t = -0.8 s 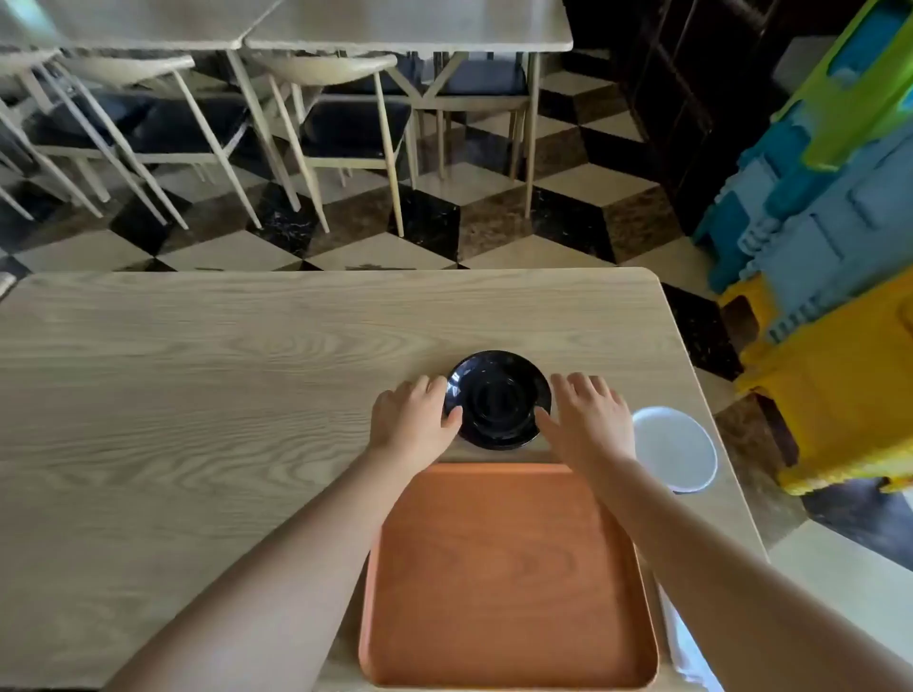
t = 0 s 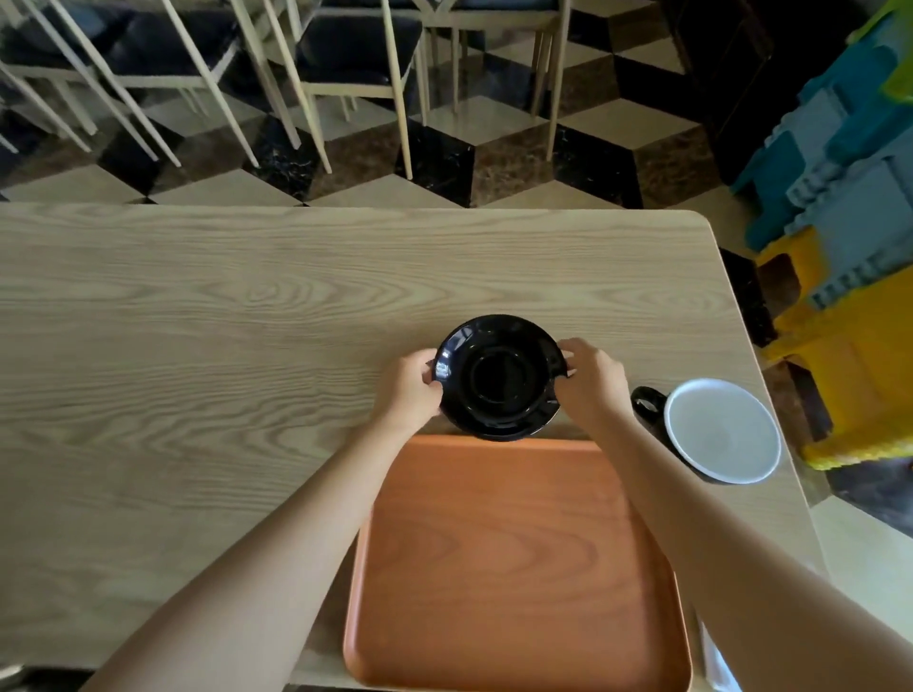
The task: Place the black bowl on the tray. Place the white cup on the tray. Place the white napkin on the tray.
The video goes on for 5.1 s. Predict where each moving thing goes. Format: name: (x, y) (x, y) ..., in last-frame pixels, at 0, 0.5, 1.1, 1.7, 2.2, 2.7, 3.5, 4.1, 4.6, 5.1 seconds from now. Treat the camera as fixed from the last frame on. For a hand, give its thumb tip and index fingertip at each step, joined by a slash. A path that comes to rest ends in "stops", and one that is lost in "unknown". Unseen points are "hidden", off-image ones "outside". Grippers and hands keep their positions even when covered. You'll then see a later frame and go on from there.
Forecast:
shallow black bowl: (499, 377) (441, 484) (430, 511) stops
white cup with black handle: (720, 431) (720, 431) (720, 431) (720, 431) (720, 431) (716, 433) (624, 494) (621, 475) stops
folded white napkin: (722, 665) (722, 665) (722, 665) (722, 665) (722, 665) (722, 665) (722, 665) (722, 665) (722, 665) (766, 633)
left hand: (433, 384)/(455, 358) (367, 497)/(370, 443) (358, 515)/(360, 475) (340, 500)/(343, 480) (653, 484)/(643, 404) (684, 473)/(667, 395) (595, 541)/(568, 462) (596, 520)/(562, 448) (691, 603)/(675, 542) outside/(732, 684)
right hand: (567, 377)/(555, 347) (513, 485)/(494, 449) (505, 511)/(478, 483) (501, 509)/(500, 472) (704, 498)/(747, 421) (711, 487)/(758, 403) (643, 558)/(651, 445) (642, 536)/(649, 421) (744, 575)/(758, 516) (816, 650)/(827, 603)

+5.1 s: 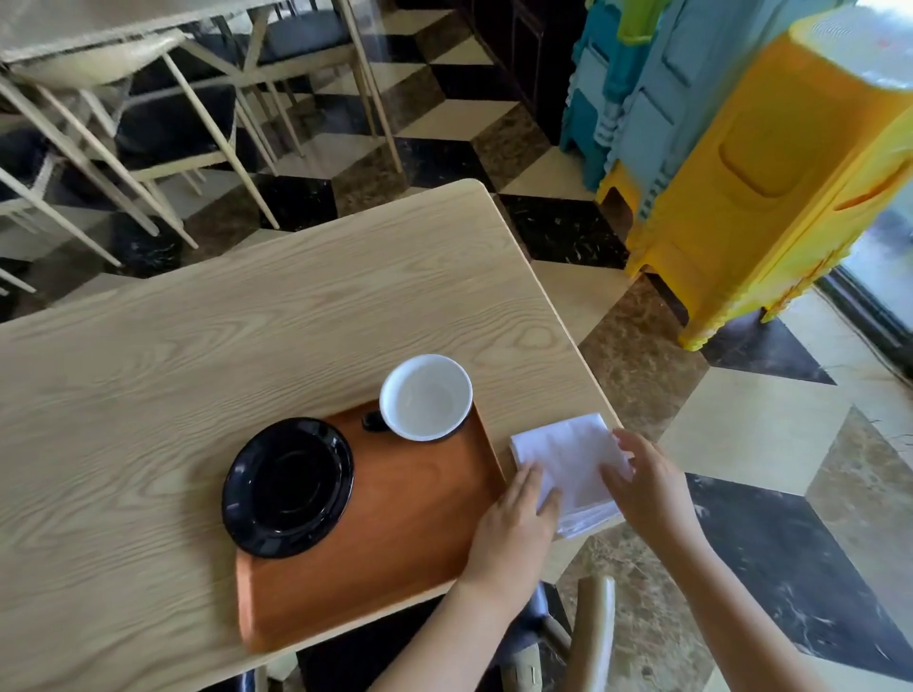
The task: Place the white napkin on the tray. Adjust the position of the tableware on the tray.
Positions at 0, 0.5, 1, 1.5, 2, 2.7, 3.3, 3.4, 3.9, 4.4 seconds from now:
shallow black bowl: (287, 487) (287, 487) (287, 487) (287, 487) (287, 487) (289, 484) (293, 513) (294, 518) (281, 522) (281, 522)
folded white napkin: (573, 472) (530, 477) (459, 500) (451, 512) stops
left hand: (553, 569)/(563, 521) (499, 505)/(492, 480) (424, 525)/(412, 492) (423, 546)/(410, 499) (428, 568)/(416, 519) (262, 586)/(262, 542) (261, 631)/(267, 576) (260, 641)/(268, 583) (277, 615)/(275, 560) (382, 414)/(377, 413)
right hand: (604, 468)/(609, 432) (561, 455)/(551, 420) (490, 488)/(489, 452) (489, 534)/(476, 487) (476, 509)/(481, 501) (353, 527)/(343, 503) (372, 566)/(353, 536) (374, 573)/(355, 543) (349, 564)/(348, 530) (464, 392)/(464, 364)

